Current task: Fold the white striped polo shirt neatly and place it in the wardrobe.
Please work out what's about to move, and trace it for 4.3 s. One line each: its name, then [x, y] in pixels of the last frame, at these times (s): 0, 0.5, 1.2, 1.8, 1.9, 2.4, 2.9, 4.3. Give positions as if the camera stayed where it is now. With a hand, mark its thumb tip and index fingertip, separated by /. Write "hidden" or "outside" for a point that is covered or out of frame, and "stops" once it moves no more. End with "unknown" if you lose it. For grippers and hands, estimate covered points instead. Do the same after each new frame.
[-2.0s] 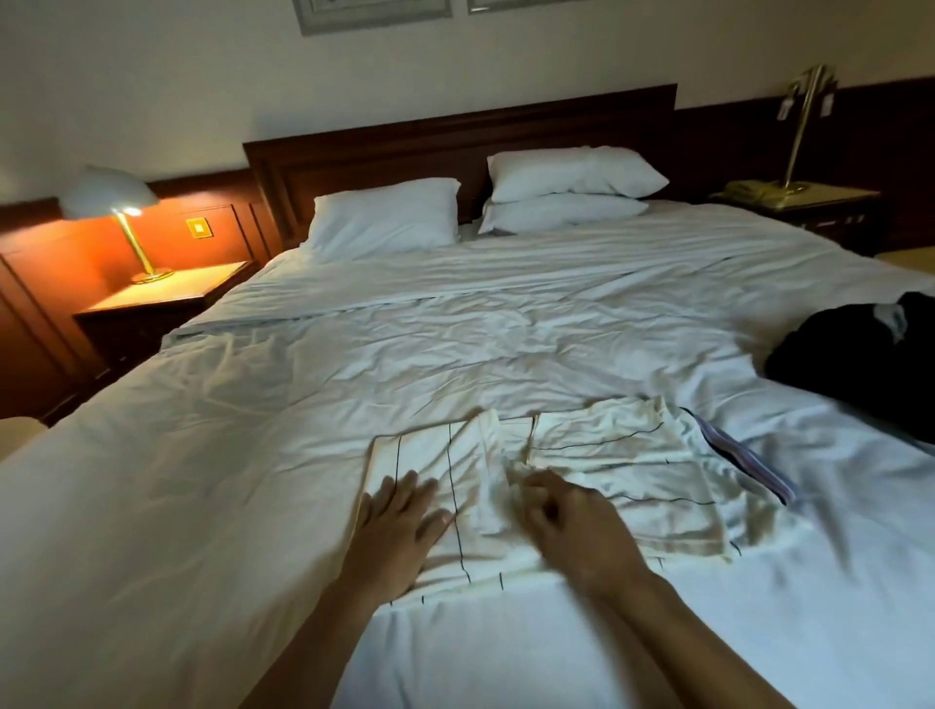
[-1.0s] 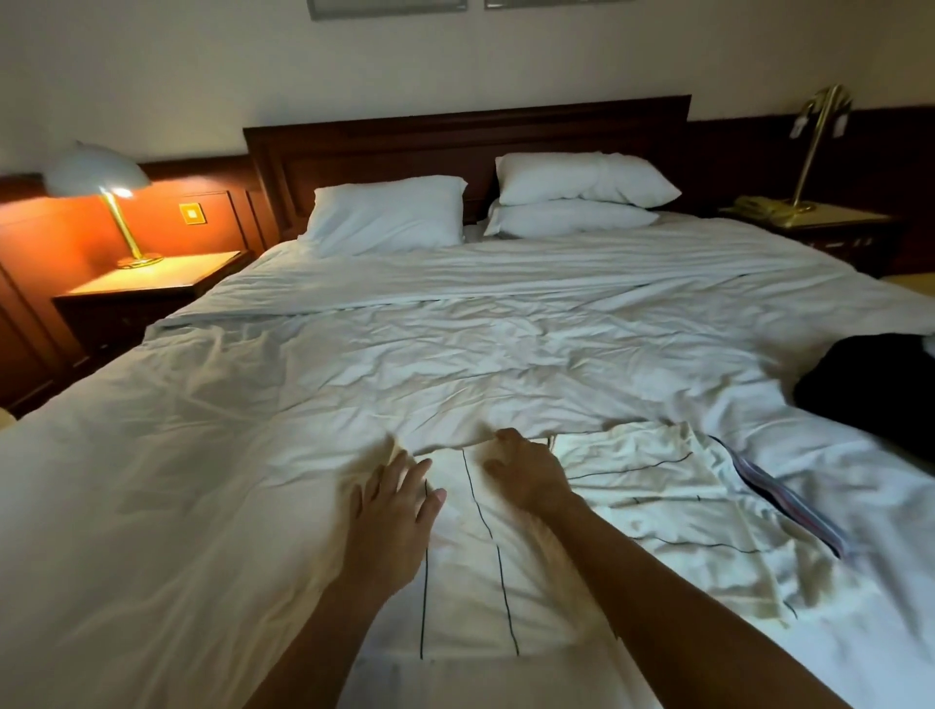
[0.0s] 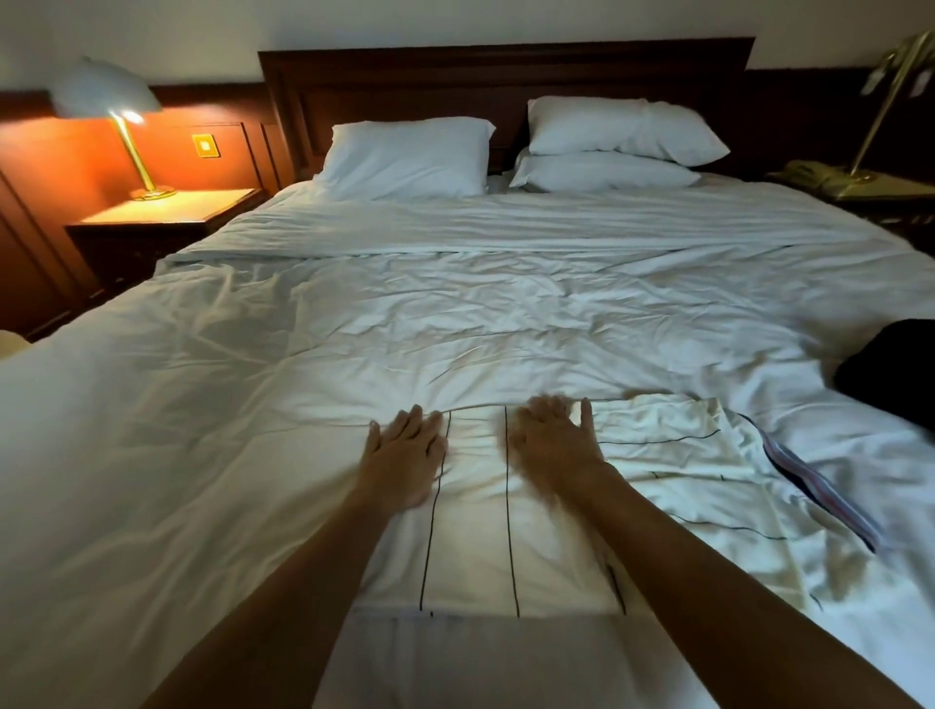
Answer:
white striped polo shirt: [577, 509] [591, 502] [583, 505] [492, 523] [483, 525] [493, 518] [496, 519] [459, 509]
left hand: [430, 452]/[439, 422] [469, 489]/[467, 452] [485, 501]/[470, 447] [355, 405]/[414, 429] [358, 412]/[416, 439] [493, 486]/[458, 452] [517, 475]/[488, 430] [375, 533]/[392, 458]
right hand: [514, 431]/[520, 408] [576, 539]/[562, 545] [689, 468]/[718, 433] [433, 390]/[421, 331] [407, 398]/[398, 353] [538, 460]/[524, 428] [540, 490]/[532, 454] [544, 415]/[560, 399]

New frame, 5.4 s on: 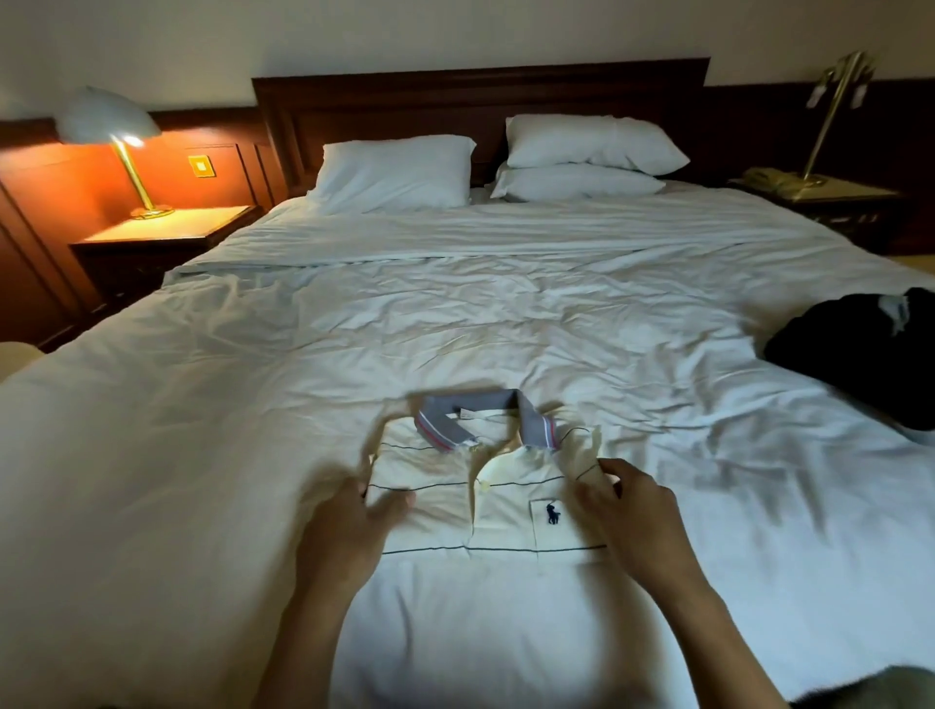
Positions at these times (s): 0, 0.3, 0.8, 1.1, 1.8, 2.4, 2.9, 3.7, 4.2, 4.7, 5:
left hand: [410, 489]/[376, 514] [406, 489]/[375, 494] [422, 443]/[386, 473] [413, 429]/[412, 440] [405, 414]/[396, 423] [464, 441]/[465, 412] [467, 447]/[455, 413] [455, 463]/[459, 462] [441, 454]/[451, 453] [477, 457]/[481, 456] [472, 454]/[469, 456]
right hand: [580, 485]/[581, 477] [595, 485]/[605, 508] [572, 431]/[577, 446] [566, 417]/[574, 412] [540, 399]/[551, 404] [537, 473]/[539, 447] [520, 461]/[517, 451] [487, 444]/[501, 462] [472, 453]/[490, 459] [502, 446]/[510, 467] [499, 458]/[505, 465]

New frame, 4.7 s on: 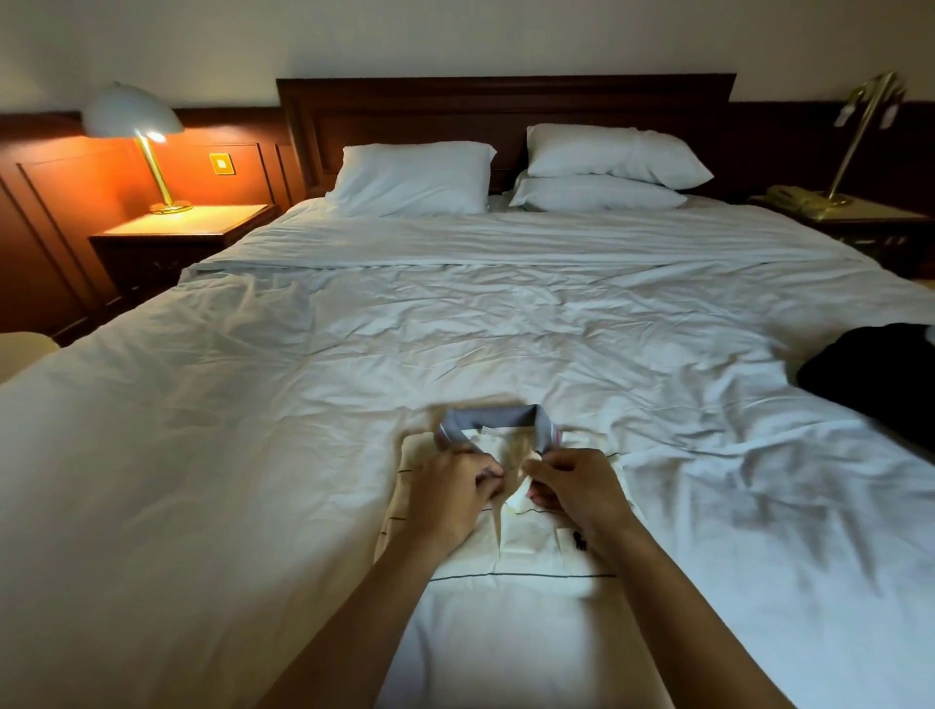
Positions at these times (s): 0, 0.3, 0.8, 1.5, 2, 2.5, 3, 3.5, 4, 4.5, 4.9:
left hand: [500, 478]/[504, 477] [493, 474]/[490, 475] [495, 476]/[494, 462] [499, 477]/[493, 464] [502, 479]/[496, 468] [489, 457]/[492, 463] [485, 465]/[491, 464] [499, 467]/[498, 471] [493, 477]/[492, 475] [498, 494]/[486, 485] [468, 458]/[455, 436]
right hand: [527, 469]/[536, 491] [524, 481]/[529, 489] [509, 474]/[516, 488] [507, 474]/[506, 476] [514, 484]/[507, 481] [502, 484]/[507, 483] [502, 471]/[507, 481] [509, 481]/[508, 483] [511, 476]/[519, 491] [512, 477]/[522, 497] [561, 453]/[559, 418]

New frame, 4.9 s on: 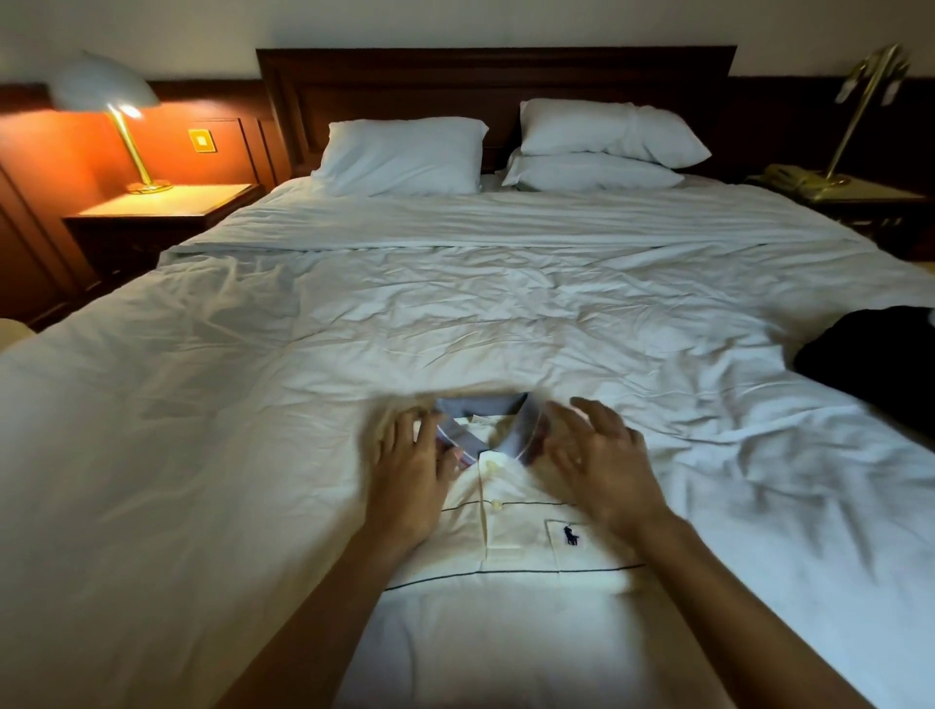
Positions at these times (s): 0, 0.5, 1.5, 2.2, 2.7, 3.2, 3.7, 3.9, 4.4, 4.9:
white striped polo shirt: [500, 503] [499, 506] [502, 508] [498, 497] [496, 496] [501, 499] [502, 502] [456, 347] hidden hidden
left hand: [456, 449]/[443, 426] [419, 428]/[412, 428] [423, 429]/[424, 421] [415, 471]/[407, 430] [437, 522]/[403, 453] [449, 429]/[420, 419] [449, 422]/[432, 418] [396, 312]/[384, 314] unknown
right hand: [553, 444]/[551, 407] [542, 415]/[551, 429] [525, 402]/[544, 417] [585, 455]/[591, 438] [572, 496]/[592, 466] [559, 414]/[571, 407] [523, 432]/[537, 440] [498, 323]/[506, 318] unknown

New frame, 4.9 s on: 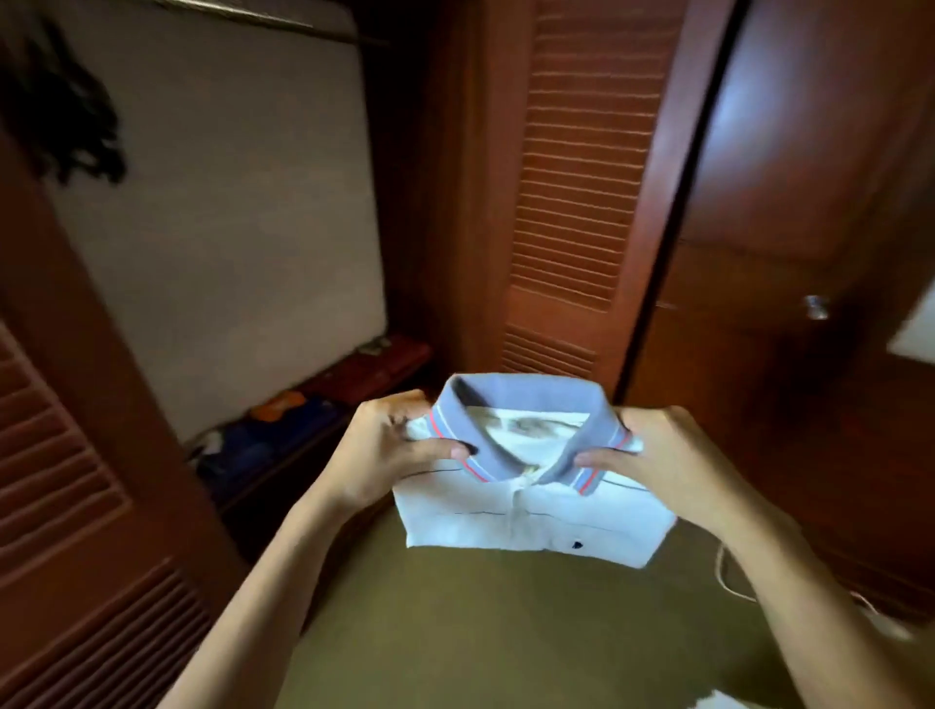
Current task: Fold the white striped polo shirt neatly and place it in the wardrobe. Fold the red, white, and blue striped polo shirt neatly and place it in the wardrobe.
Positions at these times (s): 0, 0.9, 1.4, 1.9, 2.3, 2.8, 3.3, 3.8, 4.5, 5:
white striped polo shirt: [532, 485] [365, 329] [306, 352] [295, 413] [296, 420] [295, 420] [293, 414] [293, 418] [294, 408] [294, 408]
left hand: [475, 454]/[462, 434] [326, 328]/[315, 337] [282, 364]/[280, 360] [256, 412]/[250, 416] [253, 423]/[244, 421] [251, 428]/[243, 421] [272, 428]/[254, 420] [273, 435]/[261, 424] [273, 336]/[268, 343] [339, 243]/[342, 241]
right hand: [574, 460]/[617, 464] [372, 313]/[386, 308] [318, 340]/[324, 341] [289, 391]/[293, 391] [299, 396]/[297, 392] [302, 395]/[296, 390] [314, 401]/[309, 387] [322, 405]/[311, 394] [310, 325]/[305, 326] [382, 244]/[382, 244]

